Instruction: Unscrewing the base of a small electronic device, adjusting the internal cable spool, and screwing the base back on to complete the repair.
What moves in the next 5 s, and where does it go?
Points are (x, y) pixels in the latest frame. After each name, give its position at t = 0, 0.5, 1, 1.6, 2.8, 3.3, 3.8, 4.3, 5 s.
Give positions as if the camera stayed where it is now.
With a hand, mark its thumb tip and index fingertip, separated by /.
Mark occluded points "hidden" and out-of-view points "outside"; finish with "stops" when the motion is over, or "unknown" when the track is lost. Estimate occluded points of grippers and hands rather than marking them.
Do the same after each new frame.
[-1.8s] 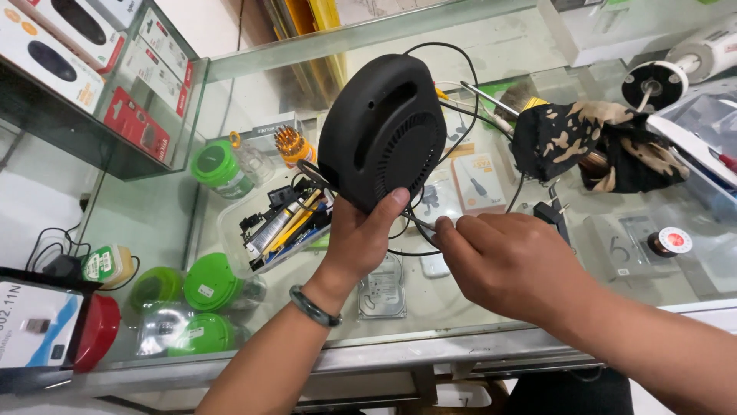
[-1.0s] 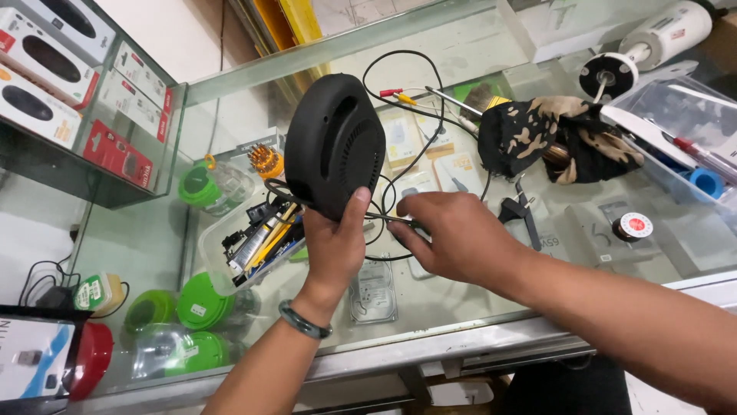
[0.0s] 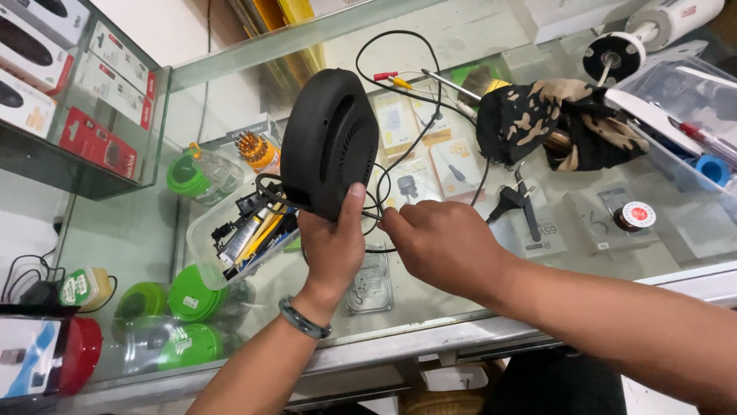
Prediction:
black portable fan with handle: (330, 144) (324, 126) (368, 150) (399, 187) (370, 189) (362, 182) (363, 163) (359, 146) (355, 160)
green-handled screwdriver: (379, 218) (404, 199) hidden hidden hidden hidden hidden hidden hidden
left hand: (358, 185)/(356, 171) (336, 165)/(320, 142) (315, 155)/(371, 169) (333, 170)/(386, 167) (336, 232)/(337, 210) (356, 211)/(327, 171) (271, 156)/(349, 150) (293, 183)/(317, 141) (333, 219)/(336, 166)
right hand: (400, 222)/(399, 224) (413, 194)/(417, 216) (436, 144)/(438, 104) (414, 182)/(425, 108) (428, 208)/(426, 181) (411, 192)/(409, 145) (411, 181)/(408, 192) (420, 178)/(417, 108) (405, 194)/(387, 133)

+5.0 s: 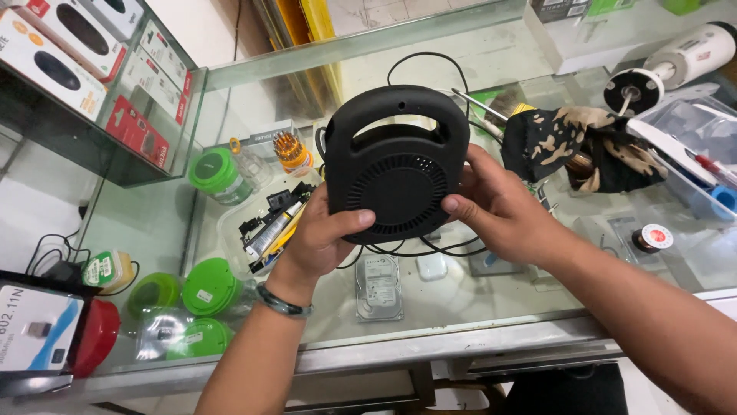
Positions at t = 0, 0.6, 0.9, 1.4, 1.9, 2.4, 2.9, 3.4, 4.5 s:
black portable fan with handle: (397, 165) (399, 167) (354, 141) (360, 127) (354, 114) (342, 109) (363, 127) (403, 160) (396, 163)
green-handled screwdriver: hidden hidden (497, 177) (489, 134) (467, 163) (446, 190) (422, 213) (426, 227) (417, 236)
left hand: (372, 218)/(379, 169) (376, 218)/(378, 167) (353, 181)/(353, 148) (366, 189)/(345, 144) (355, 171)/(321, 147) (336, 162)/(311, 129) (362, 172)/(348, 144) (384, 178)/(377, 150) (397, 185)/(383, 156)
right hand: (443, 200)/(430, 142) (448, 187)/(438, 142) (513, 131)/(511, 124) (501, 146)/(510, 148) (479, 169)/(479, 156) (453, 200)/(456, 190) (427, 220)/(426, 212) (427, 234)/(427, 227) (442, 233)/(435, 237)

